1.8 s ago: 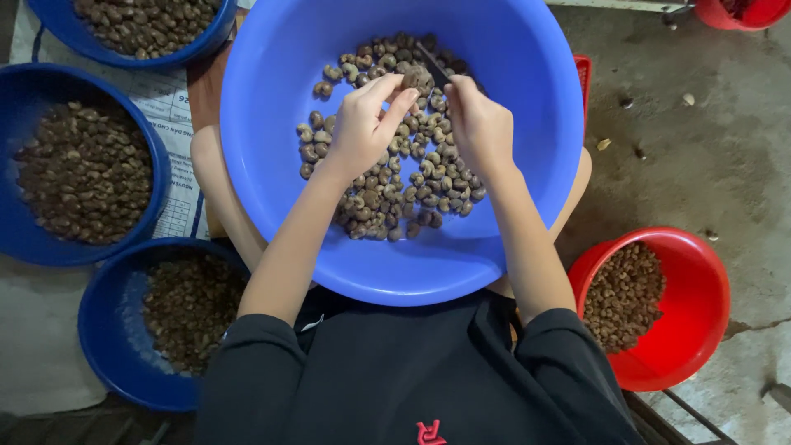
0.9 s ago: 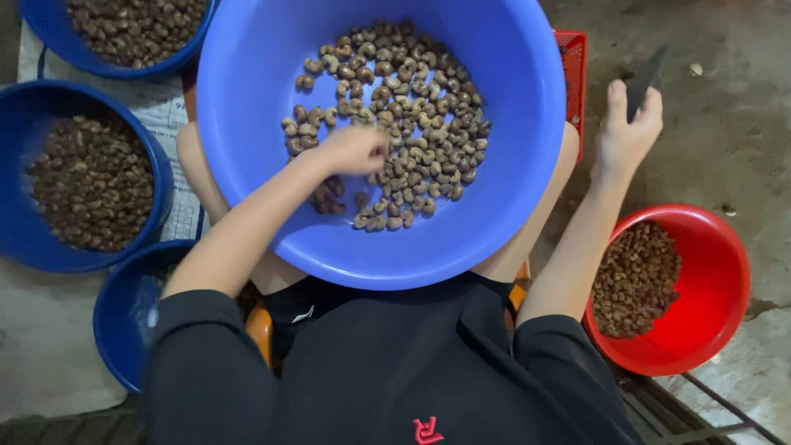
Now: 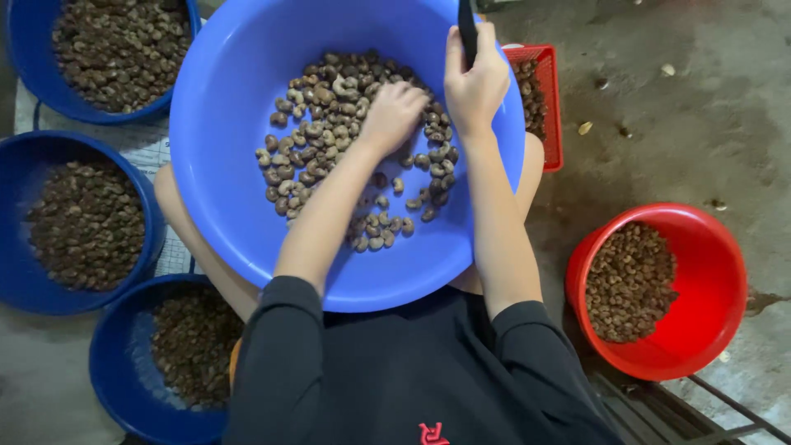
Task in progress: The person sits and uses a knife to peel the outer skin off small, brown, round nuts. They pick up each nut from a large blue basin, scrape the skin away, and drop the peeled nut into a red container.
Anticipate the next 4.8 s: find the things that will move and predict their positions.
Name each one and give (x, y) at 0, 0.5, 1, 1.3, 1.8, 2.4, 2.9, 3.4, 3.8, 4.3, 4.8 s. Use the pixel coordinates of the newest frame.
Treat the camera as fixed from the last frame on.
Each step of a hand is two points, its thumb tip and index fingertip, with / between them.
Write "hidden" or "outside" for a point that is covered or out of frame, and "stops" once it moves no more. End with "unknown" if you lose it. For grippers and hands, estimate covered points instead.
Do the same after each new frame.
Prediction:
small dark knife: (467, 27) (461, 31) (361, 84) (355, 83) (358, 82) (377, 74) (378, 78) (359, 93) (367, 76) (374, 76) (362, 86)
small brown nut: hidden hidden (339, 84) (349, 97) (324, 79) (344, 91) (355, 94) (321, 90) (326, 92) (351, 98) (334, 93)
left hand: (422, 110)/(426, 101) (413, 133)/(418, 137) (330, 93)/(332, 76) (352, 107)/(346, 86) (328, 88)/(326, 82) (342, 101)/(335, 84) (350, 105)/(351, 89) (328, 96)/(319, 83) (330, 99)/(322, 87) (345, 105)/(353, 91) (334, 102)/(332, 94)
right hand: (455, 31)/(465, 40) (451, 36)/(456, 43) (372, 101)/(380, 101) (371, 102)/(378, 102) (377, 100)/(375, 93) (373, 92)/(372, 84) (366, 100)/(367, 87) (372, 107)/(369, 97) (380, 96)/(379, 94) (366, 102)/(363, 95) (376, 105)/(370, 95)

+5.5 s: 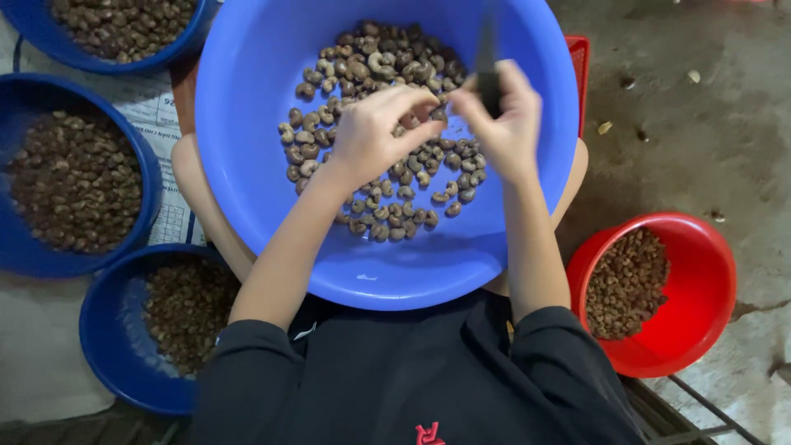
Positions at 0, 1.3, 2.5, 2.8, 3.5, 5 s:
small dark knife: (487, 68) (455, 53) (427, 82) (431, 86) (444, 69) (437, 89)
small brown nut: (440, 101) (437, 81) (398, 63) (391, 58) (409, 89) (408, 90)
left hand: (443, 127)/(436, 103) (434, 106)/(444, 76) (394, 78)/(396, 66) (390, 79)/(388, 66) (411, 102)/(405, 83) (408, 103)/(408, 88)
right hand: (453, 94)/(469, 95) (432, 83)/(444, 81) (439, 99)/(432, 85) (442, 101)/(436, 87) (455, 89)/(443, 92) (447, 101)/(447, 91)

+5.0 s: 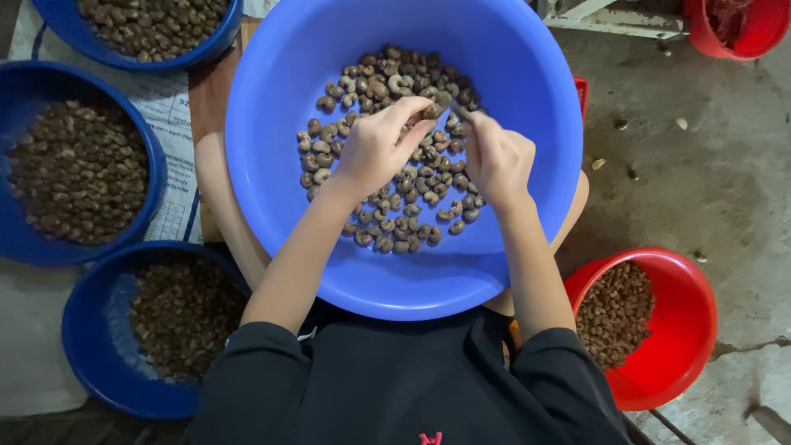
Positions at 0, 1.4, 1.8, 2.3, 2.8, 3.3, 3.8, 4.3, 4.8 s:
small dark knife: (459, 110) (593, 81) (537, 79) (538, 79) (464, 84) (449, 89) (433, 96) (444, 90) (448, 84)
small brown nut: hidden hidden hidden hidden (432, 106) (406, 88) (409, 86) (412, 82) (414, 82)
left hand: (432, 119)/(434, 106) (448, 201)/(446, 149) (450, 198)/(459, 191) (441, 164)/(458, 157) (435, 118)/(432, 97) (412, 101)/(404, 66) (417, 100)/(413, 96) (409, 97)/(409, 86) (408, 98)/(412, 91)
right hand: (467, 122)/(467, 113) (585, 53)/(579, 61) (527, 67)/(534, 80) (527, 68)/(530, 67) (446, 106)/(452, 102) (430, 108)/(439, 107) (439, 113)/(439, 110) (455, 102)/(457, 101) (462, 102)/(468, 113)

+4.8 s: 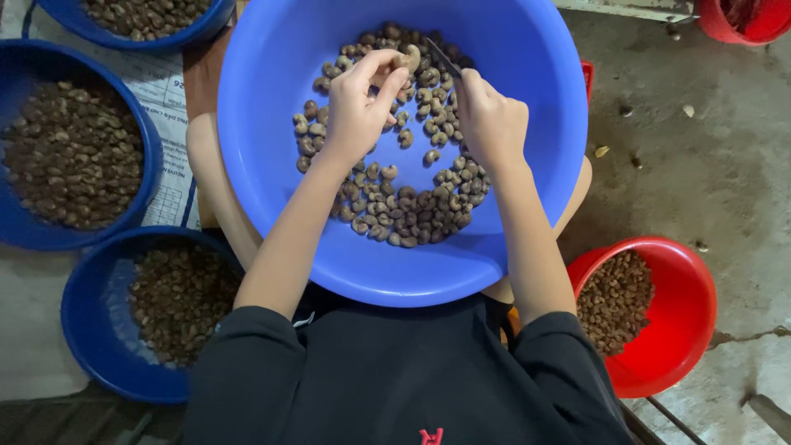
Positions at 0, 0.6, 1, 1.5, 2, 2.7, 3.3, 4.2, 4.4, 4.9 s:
small dark knife: (445, 61) (459, 55) (466, 58) (441, 60) (448, 59) (465, 66) (443, 62) (472, 73) (435, 69) (462, 66)
small brown nut: (409, 57) (432, 86) (438, 79) (406, 60) (424, 85) (429, 82) (415, 74) (430, 82) (427, 83) (431, 104)
left hand: (403, 74)/(408, 66) (426, 97)/(432, 81) (437, 98)/(444, 74) (409, 76)/(415, 68) (424, 96)/(422, 82) (425, 84)/(427, 84) (414, 79)/(419, 99) (424, 92)/(429, 106) (423, 92)/(431, 102) (440, 116)/(431, 108)
right hand: (460, 80)/(467, 92) (445, 78)/(446, 78) (447, 77)/(450, 76) (455, 82)/(456, 72) (460, 83)/(459, 71) (434, 88)/(448, 76) (449, 84)/(443, 80) (471, 77)/(475, 74) (446, 94)/(447, 84) (441, 90)/(455, 93)

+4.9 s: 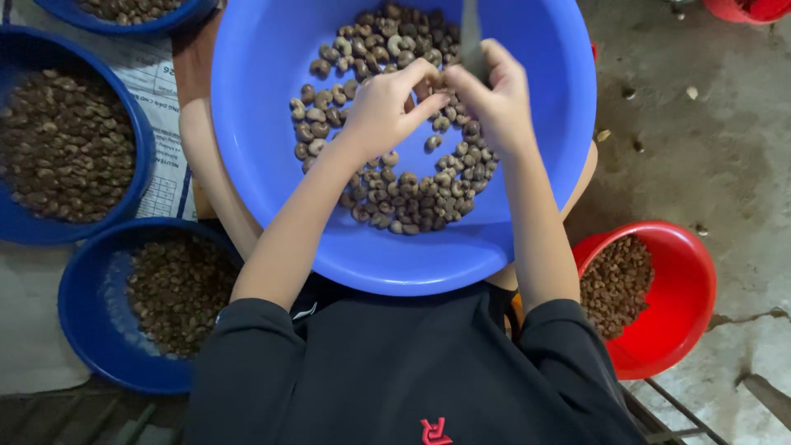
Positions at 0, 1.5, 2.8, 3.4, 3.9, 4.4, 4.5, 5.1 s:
small dark knife: (472, 44) (449, 71) (455, 70) (467, 65) (480, 57) (464, 59) (473, 56) (486, 54)
small brown nut: (439, 85) (432, 58) (430, 55) (440, 71) (454, 75) (443, 68) (444, 62) (456, 91)
left hand: (448, 98)/(438, 90) (431, 69)/(429, 50) (423, 63)/(425, 53) (437, 83)/(435, 68) (451, 87)/(450, 65) (437, 75)/(439, 76) (436, 69)/(439, 69) (455, 101)/(451, 97)
right hand: (449, 70)/(464, 74) (458, 93)/(457, 80) (466, 91)/(464, 83) (471, 84)/(463, 76) (463, 86)/(463, 70) (471, 87)/(471, 77) (484, 85)/(479, 75) (471, 79)/(469, 74)

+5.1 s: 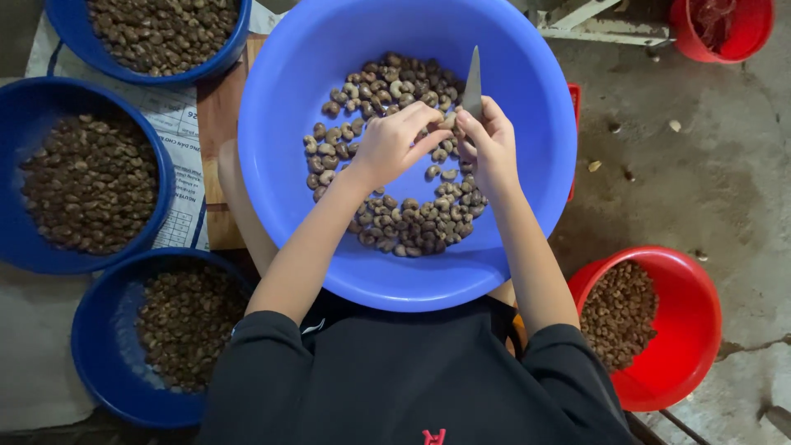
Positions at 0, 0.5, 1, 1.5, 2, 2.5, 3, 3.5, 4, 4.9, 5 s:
small dark knife: (472, 91) (476, 101) (447, 112) (470, 110) (667, 139) (565, 74) (458, 86) (444, 93) (447, 84) (443, 93) (433, 94)
small brown nut: (447, 122) (450, 128) (427, 100) (463, 131) hidden hidden hidden hidden hidden hidden hidden
small brown nut: hidden hidden hidden hidden hidden hidden hidden (413, 91) (421, 90) (418, 77) (416, 73)
left hand: (446, 130)/(442, 126) (447, 127)/(446, 142) (429, 111)/(424, 137) (453, 142)/(452, 145) (467, 203)/(478, 176) (433, 190)/(442, 187) (406, 109)/(410, 93) (414, 99)/(405, 84) (422, 102)/(416, 81) (412, 84)/(416, 71) (409, 84)/(412, 69)
right hand: (460, 112)/(459, 108) (453, 122)/(466, 100) (455, 125)/(451, 118) (460, 129)/(469, 127) (645, 134)/(645, 146) (549, 62)/(551, 58) (466, 103)/(472, 105) (456, 112)/(454, 105) (458, 107)/(459, 105) (454, 110)/(453, 97) (451, 113)/(448, 100)

